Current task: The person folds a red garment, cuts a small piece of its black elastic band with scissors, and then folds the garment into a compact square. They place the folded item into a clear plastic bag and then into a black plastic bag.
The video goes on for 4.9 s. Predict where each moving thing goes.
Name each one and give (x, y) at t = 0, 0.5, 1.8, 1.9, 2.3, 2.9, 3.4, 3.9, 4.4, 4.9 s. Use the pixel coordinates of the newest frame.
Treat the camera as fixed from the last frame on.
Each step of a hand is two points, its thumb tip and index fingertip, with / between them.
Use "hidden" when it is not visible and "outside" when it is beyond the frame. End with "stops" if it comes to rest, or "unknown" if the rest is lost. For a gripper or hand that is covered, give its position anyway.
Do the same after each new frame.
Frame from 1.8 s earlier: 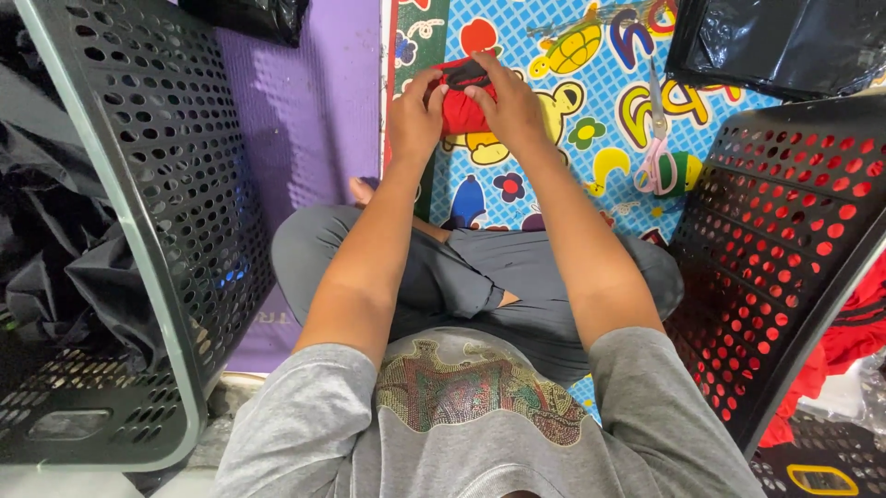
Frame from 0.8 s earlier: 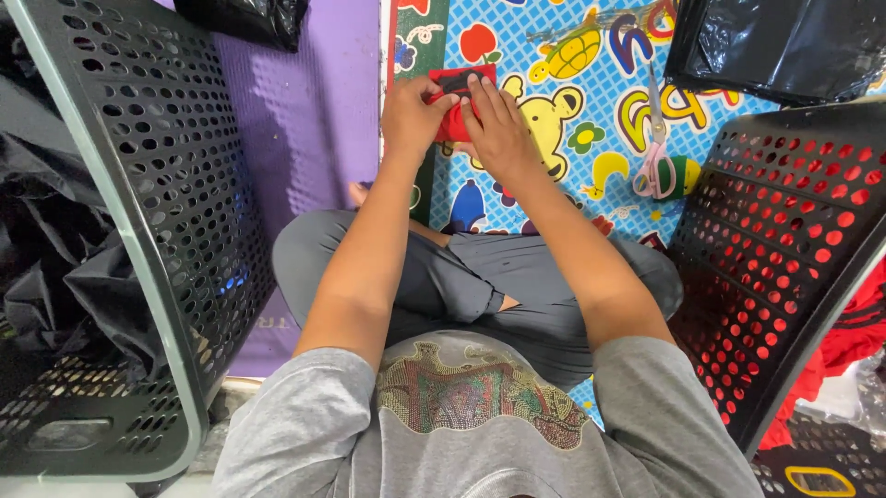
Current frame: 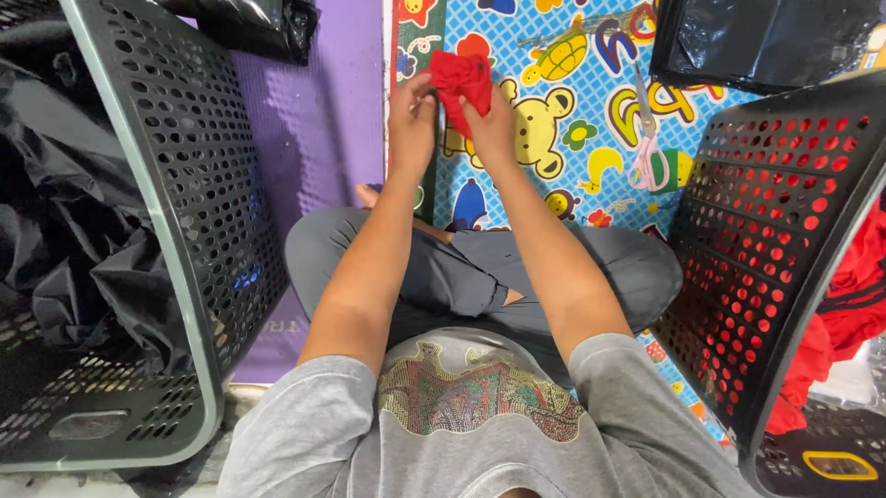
red garment with black elastic: (461, 87) (485, 113) (481, 120) (486, 117) (484, 117) (474, 118) (478, 117) (474, 117) (488, 106) (494, 95)
left hand: (429, 103)/(428, 77) (461, 135)/(466, 87) (466, 111)/(440, 88) (467, 122)/(455, 121) (458, 114)/(452, 122) (489, 135)/(476, 91) (495, 140)/(479, 90) (487, 138)/(478, 92) (499, 129)/(518, 83) (512, 108)/(517, 70)
right hand: (463, 102)/(471, 85) (479, 114)/(493, 107) (495, 109)/(511, 77) (497, 108)/(524, 83) (504, 107)/(514, 104) (489, 128)/(483, 93) (495, 128)/(490, 89) (476, 138)/(489, 91) (483, 126)/(489, 86) (503, 119)/(515, 66)

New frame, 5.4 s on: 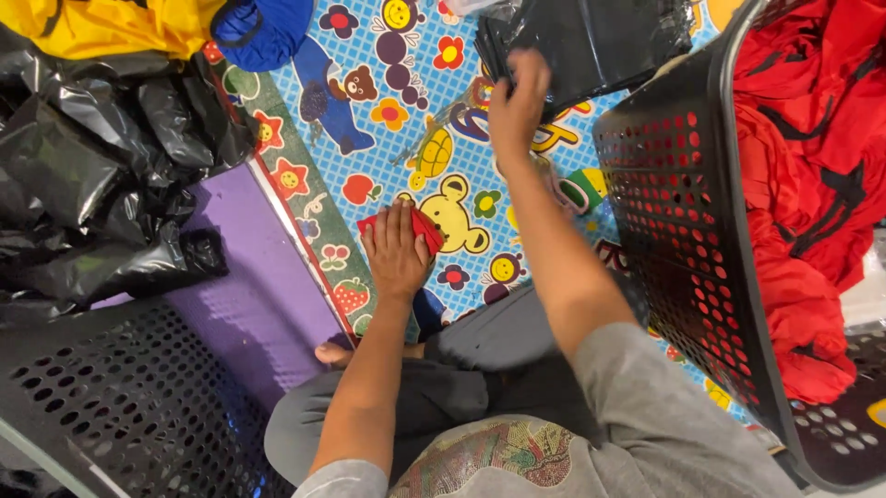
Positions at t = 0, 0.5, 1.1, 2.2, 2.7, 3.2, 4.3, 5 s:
red garment with black elastic: (404, 231) (406, 221) (405, 219) (402, 218) (400, 219) (401, 227) (407, 249) (426, 285)
left hand: (420, 234)/(404, 201) (422, 225)/(408, 193) (420, 223)/(405, 191) (420, 223)/(407, 192) (417, 224)/(405, 192) (417, 231)/(405, 199) (411, 257)/(358, 240) (420, 293)/(405, 268)
right hand: (503, 88)/(508, 58) (477, 21)/outside outside unknown

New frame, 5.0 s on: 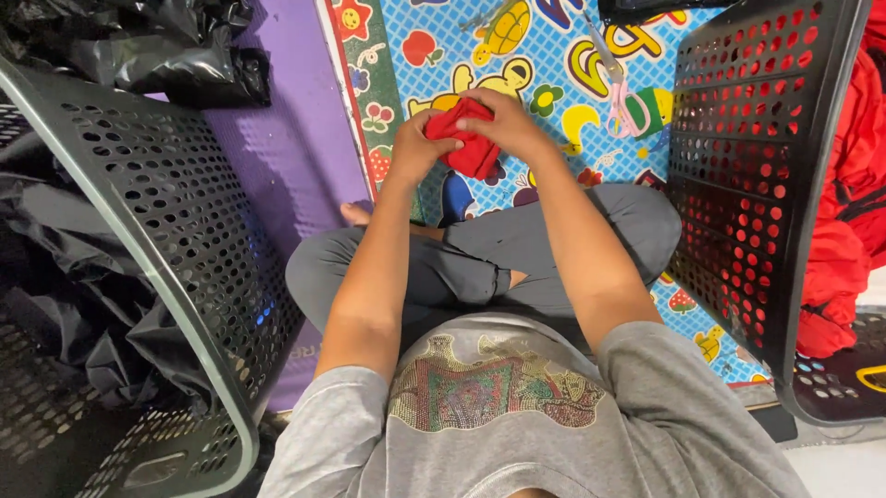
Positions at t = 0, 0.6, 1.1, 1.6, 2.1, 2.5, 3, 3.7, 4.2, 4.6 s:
red garment with black elastic: (464, 137) (457, 129) (462, 121) (495, 90) (543, 74) (541, 89) (545, 83) (521, 102) (561, 84) (501, 122)
clear plastic bag: (468, 100) (468, 100) (468, 100) (468, 100) (481, 85) (451, 86) (389, 79) (337, 84) (418, 102) (443, 125)
left hand: (455, 144)/(446, 114) (446, 141)/(445, 117) (450, 154)/(440, 108) (465, 89)/(448, 40) (455, 111)/(462, 79) (435, 103)/(436, 102) (415, 106)/(401, 69) (342, 112)/(325, 100) (379, 104)/(373, 98) (440, 123)/(452, 135)
right hand: (465, 124)/(463, 95) (484, 108)/(486, 88) (479, 125)/(482, 97) (512, 83)/(520, 75) (559, 64)/(571, 59) (555, 76)/(570, 72) (558, 85)/(570, 67) (536, 100)/(554, 78) (574, 88)/(584, 67) (516, 119)/(523, 104)

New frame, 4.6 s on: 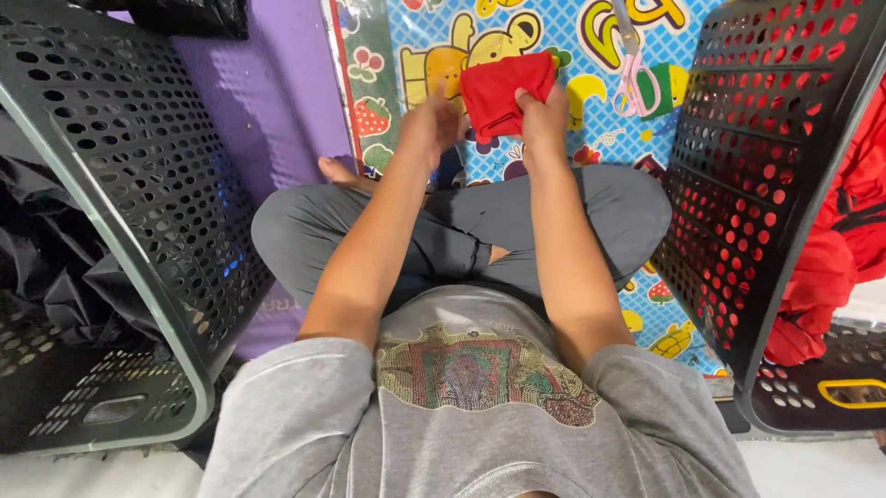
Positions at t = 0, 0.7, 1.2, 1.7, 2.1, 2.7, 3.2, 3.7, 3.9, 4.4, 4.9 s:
red garment with black elastic: (505, 94) (488, 92) (471, 93) (471, 87) (466, 80) (457, 88) (452, 99) (444, 85) (446, 78) (442, 64) (430, 62)
clear plastic bag: (443, 90) (429, 59) (415, 55) (412, 48) (401, 50) (390, 64) (388, 61) (400, 64) (413, 65) (432, 66) (440, 68)
left hand: (439, 87)/(451, 102) (431, 62)/(432, 56) (426, 71)/(428, 64) (437, 86)/(441, 80) (432, 86)/(421, 80) (423, 105)/(380, 106) (420, 99)/(408, 88) (424, 96)/(426, 88) (426, 93)/(436, 86) (434, 107)/(443, 95) (437, 100)/(432, 78)
right hand: (522, 92)/(531, 76) (507, 90)/(516, 71) (490, 92)/(499, 63) (480, 84)/(488, 62) (477, 79)/(489, 53) (467, 86)/(477, 58) (462, 92)/(469, 67) (467, 78)/(467, 57) (463, 98)/(481, 60) (463, 85)/(469, 54) (457, 87)/(463, 59)

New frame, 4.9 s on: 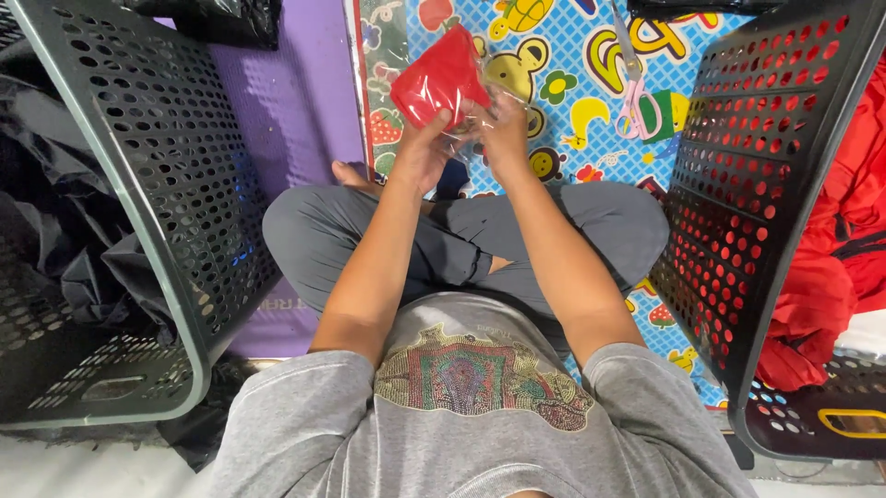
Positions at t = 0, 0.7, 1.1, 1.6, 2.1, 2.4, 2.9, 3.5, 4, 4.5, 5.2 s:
red garment with black elastic: (440, 80) (443, 73) (447, 68) (456, 62) (448, 76) (428, 100) (388, 81) (448, 110) (452, 109) (453, 108) (447, 118)
clear plastic bag: (450, 86) (452, 79) (459, 78) (468, 76) (466, 85) (455, 106) (424, 79) (457, 97) (459, 92) (464, 79) (459, 99)
left hand: (446, 116)/(443, 95) (435, 110)/(441, 96) (459, 112)/(456, 95) (478, 118)/(467, 90) (412, 125)/(409, 95) (419, 110)/(415, 83) (377, 87)/(375, 73) (413, 114)/(395, 122) (454, 104)/(452, 66) (451, 96)/(450, 53) (425, 159)/(454, 79)
right hand: (464, 104)/(473, 79) (479, 99)/(492, 74) (484, 95)/(494, 72) (490, 95)/(492, 85) (486, 95)/(495, 91) (471, 114)/(474, 108) (534, 78)/(542, 56) (471, 103)/(483, 89) (468, 129)/(468, 89) (449, 153)/(465, 95) (456, 157)/(472, 94)

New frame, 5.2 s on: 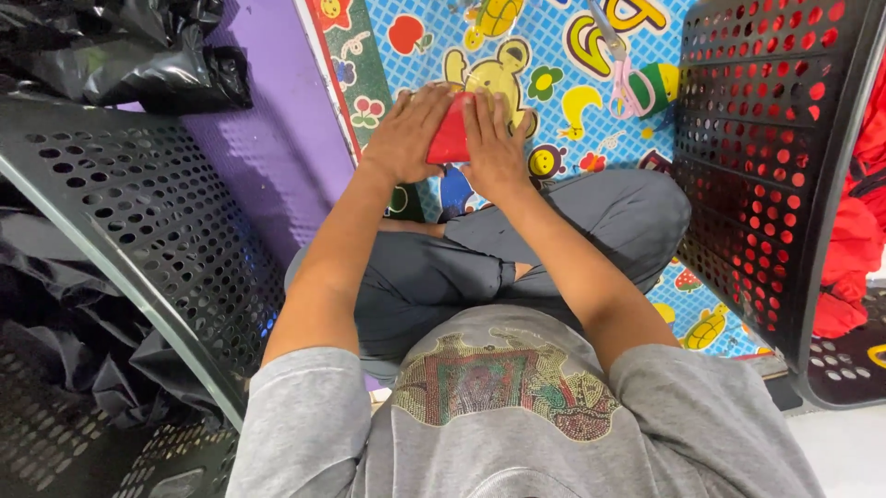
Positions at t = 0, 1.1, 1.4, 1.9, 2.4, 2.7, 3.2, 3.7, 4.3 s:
red garment with black elastic: (450, 130) (457, 119) (467, 71) (458, 6) outside outside outside stops
clear plastic bag: (458, 108) (465, 101) (468, 54) outside outside outside outside outside outside
left hand: (436, 175)/(450, 90) (432, 154)/(449, 93) (449, 88)/(446, 63) outside/(420, 7) outside outside outside outside outside
right hand: (466, 166)/(470, 101) (484, 139)/(472, 109) (494, 85)/(496, 54) (499, 5)/outside (506, 9)/outside (471, 19)/outside (451, 47)/outside (453, 44)/outside (456, 43)/outside

